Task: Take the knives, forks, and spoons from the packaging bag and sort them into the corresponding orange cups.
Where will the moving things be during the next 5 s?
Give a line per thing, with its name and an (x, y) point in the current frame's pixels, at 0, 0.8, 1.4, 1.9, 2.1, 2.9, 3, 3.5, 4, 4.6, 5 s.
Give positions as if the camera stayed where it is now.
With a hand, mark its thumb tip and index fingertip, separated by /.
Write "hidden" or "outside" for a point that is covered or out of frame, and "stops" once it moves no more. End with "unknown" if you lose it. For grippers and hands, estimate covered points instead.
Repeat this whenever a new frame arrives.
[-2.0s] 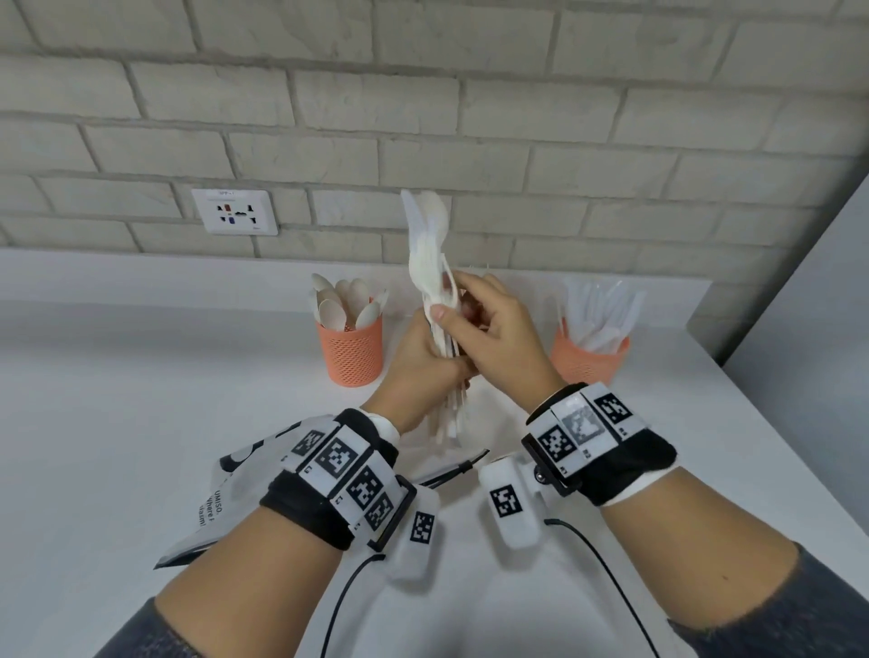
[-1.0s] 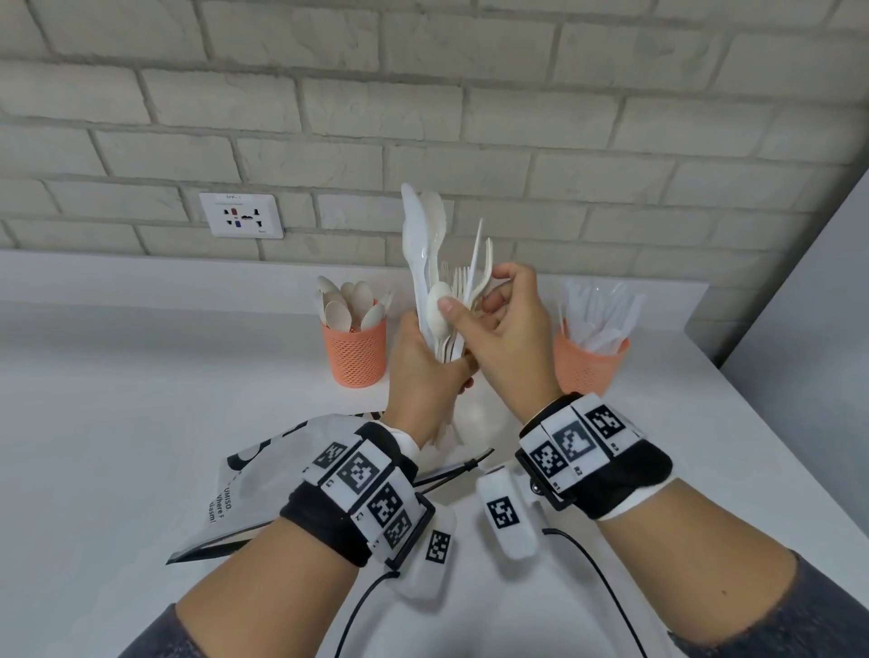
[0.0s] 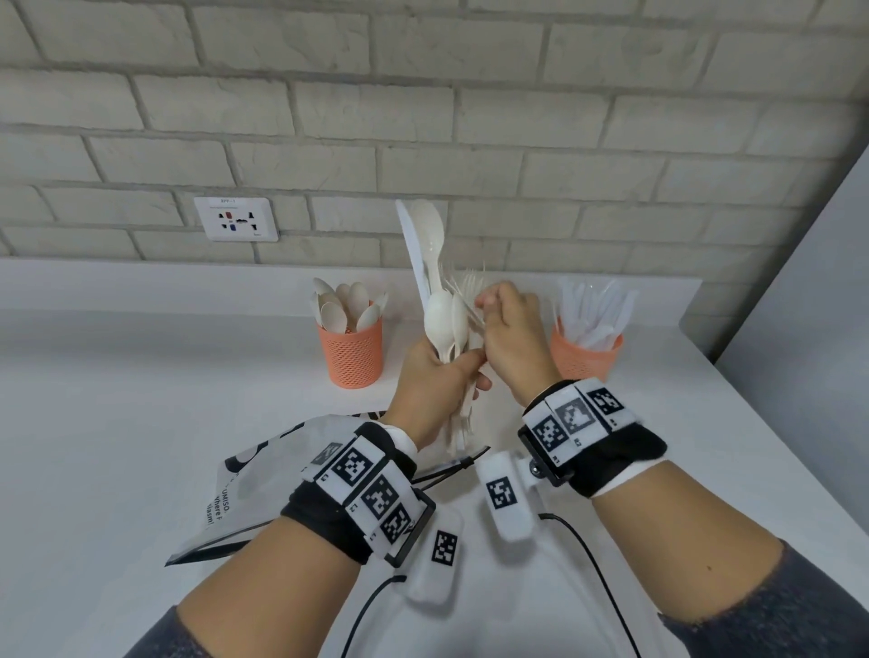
bunch of white plastic cutlery: (445, 323) (451, 325) (458, 329) (467, 327) (477, 325) (403, 305) (397, 306) (399, 313) (395, 310) (465, 333) (478, 337)
pair of white plastic knives: hidden (499, 231) (554, 198) (648, 245) (599, 306) hidden hidden hidden hidden hidden hidden
white plastic knife: hidden hidden hidden hidden hidden hidden hidden hidden (482, 329) (671, 263) (590, 331)
left hand: (481, 355)/(481, 348) (464, 365)/(443, 327) (474, 357)/(453, 324) (511, 331)/(497, 322) (510, 337)/(513, 333) (437, 281)/(438, 280) (430, 279)/(428, 280) (435, 298)/(430, 296) (428, 302)/(431, 305) (500, 338)/(500, 331) (514, 353)/(513, 344)
right hand: (493, 290)/(478, 300) (474, 238)/(485, 267) (542, 181)/(518, 220) (638, 234)/(627, 243) (600, 276)/(601, 273) (454, 374)/(443, 362) (450, 380)/(437, 373) (453, 389)/(437, 368) (487, 352)/(481, 361) (645, 275)/(645, 265) (610, 323)/(589, 322)

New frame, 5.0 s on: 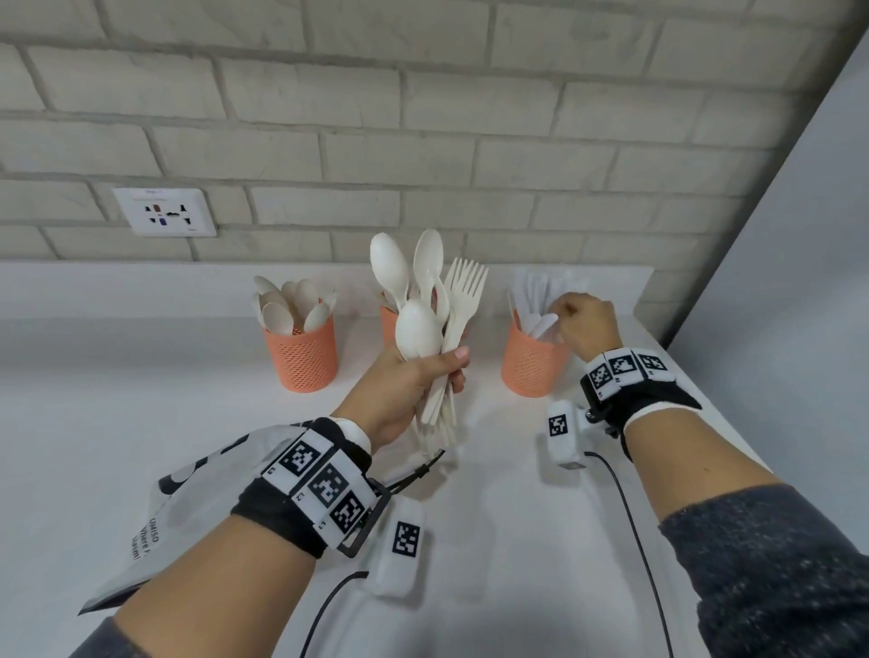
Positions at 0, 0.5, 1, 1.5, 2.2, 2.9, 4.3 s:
bunch of white plastic cutlery: (428, 336) (422, 331) (401, 327) (372, 310) (314, 297) (309, 294) (317, 230)
few white plastic forks: hidden hidden (443, 291) (447, 284) (438, 205) (401, 295) hidden
left hand: (466, 352)/(464, 343) (457, 331)/(468, 333) (439, 335)/(442, 333) (389, 328)/(382, 324) (328, 303)/(333, 297) (329, 304)/(324, 287) (300, 338)/(250, 269)
right hand: (565, 315)/(545, 314) (440, 300)/(431, 322) (419, 292)/(409, 283) (434, 264)/(426, 264) (429, 201)/(420, 196) (387, 273)/(398, 271) (303, 213)/(316, 208)

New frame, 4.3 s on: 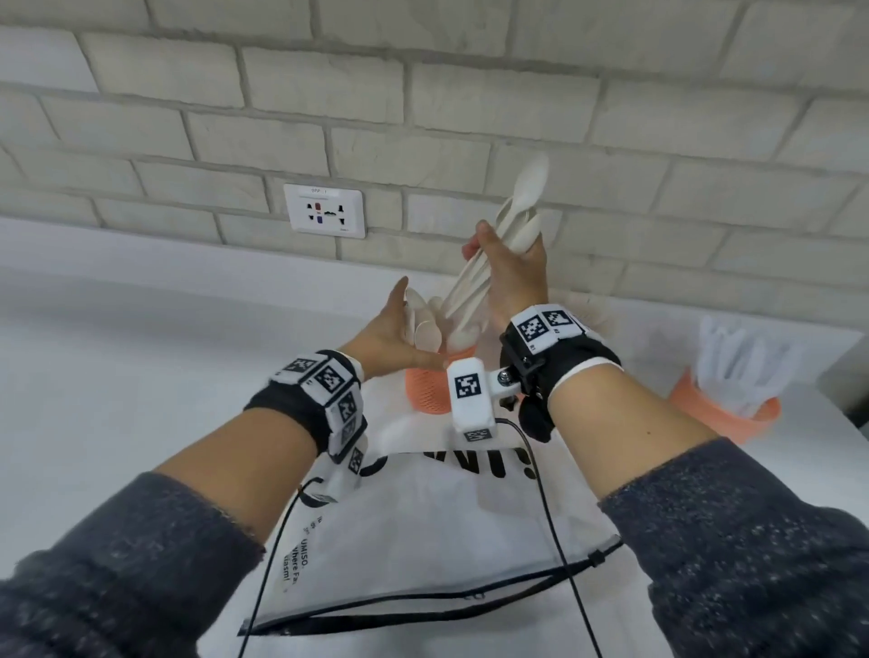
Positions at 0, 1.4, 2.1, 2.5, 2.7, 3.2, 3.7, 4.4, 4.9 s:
white zip packaging bag: (428, 529) (428, 529) (442, 521) (445, 537) (421, 544) (423, 525) (460, 523) (459, 521) (459, 531)
bunch of white plastic cutlery: (492, 251) (442, 331) hidden hidden hidden hidden hidden hidden hidden
left hand: (450, 362)/(403, 279) (446, 337)/(423, 282) (403, 475)/(403, 484) (401, 511)/(464, 467) (398, 513)/(461, 474) (372, 505)/(445, 446) (325, 493)/(411, 458) (331, 489)/(386, 456) (351, 469)/(403, 445)
right hand: (479, 230)/(493, 227) (442, 286)/(432, 260) (499, 596)/(461, 559) (487, 555)/(457, 504) (483, 528)/(460, 497) (456, 581)/(426, 508) (477, 518)/(454, 472) (463, 548)/(440, 490) (451, 562)/(432, 450)

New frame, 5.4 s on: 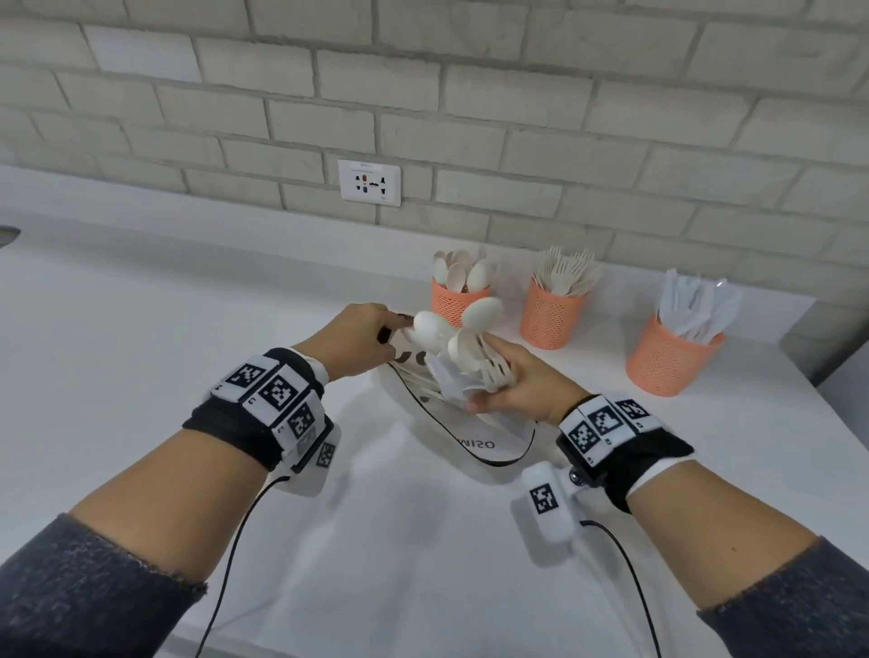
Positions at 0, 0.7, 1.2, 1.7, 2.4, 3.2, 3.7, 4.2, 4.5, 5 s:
white zip packaging bag: (468, 414) (432, 388) (391, 364) stops
large bunch of white plastic cutlery: (462, 353) (552, 313) (567, 342) (543, 354) (517, 334) (513, 314) (513, 302) (513, 301) (510, 299) (522, 302)
bunch of white plastic knives: hidden hidden hidden hidden hidden hidden (562, 298) (574, 303) (603, 310) (586, 325)
left hand: (387, 342)/(413, 330) (459, 492)/(455, 431) (505, 371)/(518, 360) (579, 352)/(573, 349) (542, 319)/(536, 302) (540, 302)/(533, 299) (542, 284)/(541, 274) (538, 290)/(531, 275) (536, 286)/(530, 272) (557, 292)/(557, 289)
right hand: (463, 408)/(453, 342) (519, 308)/(520, 301) (545, 337)/(534, 337) (517, 373)/(510, 357) (503, 391)/(501, 333) (508, 348)/(522, 331) (555, 311)/(540, 296) (568, 307)/(554, 314) (589, 296)/(577, 303) (564, 315)/(550, 311)

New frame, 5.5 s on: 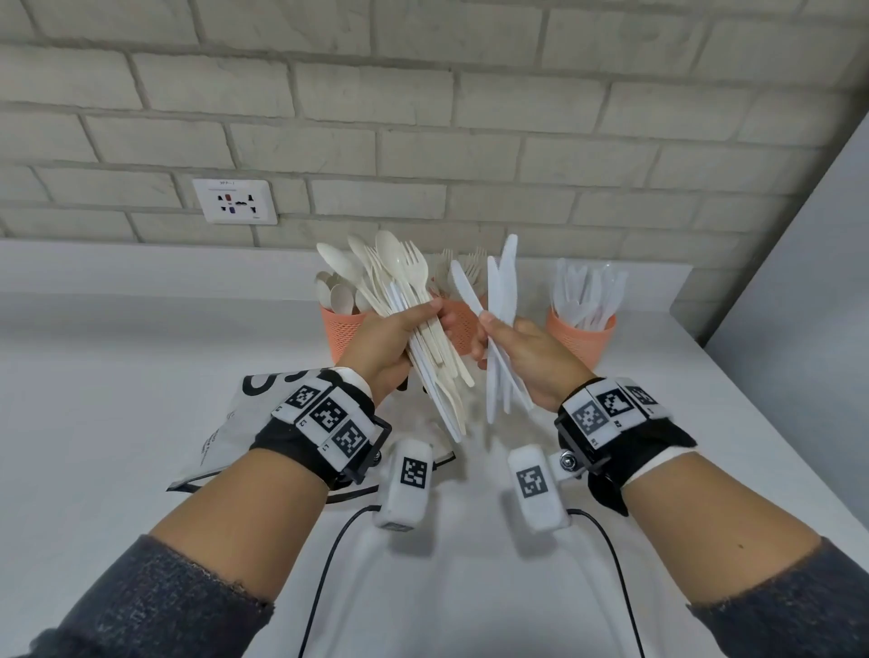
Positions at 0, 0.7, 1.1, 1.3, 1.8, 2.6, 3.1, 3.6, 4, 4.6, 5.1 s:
large bunch of white plastic cutlery: (410, 323) (370, 315) (354, 318) (371, 328) (387, 321) (389, 309) (470, 339) (485, 329) (477, 322) (438, 299) (423, 293)
bunch of white plastic knives: (500, 328) (452, 367) (516, 310) (547, 312) (513, 332) (502, 338) (547, 323) (646, 243) (588, 290) hidden hidden
left hand: (440, 305)/(442, 304) (398, 313)/(394, 309) (373, 305)/(362, 299) (385, 311)/(382, 306) (421, 303)/(415, 298) (425, 292)/(415, 292) (506, 355)/(502, 328) (520, 314)/(516, 312) (508, 306)/(499, 297) (469, 283)/(472, 289) (439, 273)/(463, 281)
right hand: (479, 314)/(476, 349) (453, 382)/(453, 359) (495, 331)/(495, 336) (516, 307)/(514, 314) (479, 325)/(474, 335) (477, 328)/(472, 345) (521, 306)/(518, 314) (621, 236)/(620, 238) (583, 265)/(574, 273) (448, 353)/(461, 322) (460, 314)/(451, 298)

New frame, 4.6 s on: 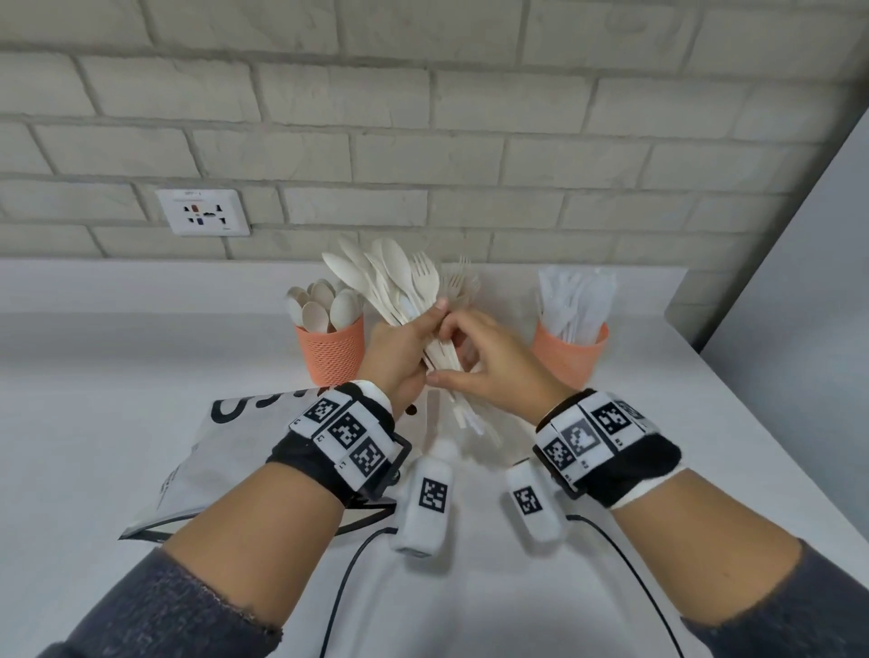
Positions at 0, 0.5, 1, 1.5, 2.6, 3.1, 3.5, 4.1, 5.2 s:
large bunch of white plastic cutlery: (414, 319) (398, 312) (397, 325) (386, 317) (453, 332) (445, 334) (401, 327) (356, 310) (391, 338)
white plastic fork: hidden hidden hidden hidden hidden (481, 386) (505, 310) (461, 358) (484, 280)
left hand: (447, 301)/(452, 306) (414, 290)/(442, 297) (428, 306)/(442, 306) (416, 301)/(417, 301) (491, 338)/(495, 324) (478, 332)/(486, 316) (435, 320)/(445, 326) (389, 308)/(387, 303) (421, 342)/(434, 352)
right hand: (425, 378)/(439, 343) (438, 335)/(429, 317) (429, 329)/(423, 318) (447, 373)/(439, 340) (584, 326)/(590, 332) (471, 319)/(468, 323) (581, 262)/(567, 272) (469, 368)/(457, 375) (448, 274)/(444, 290)

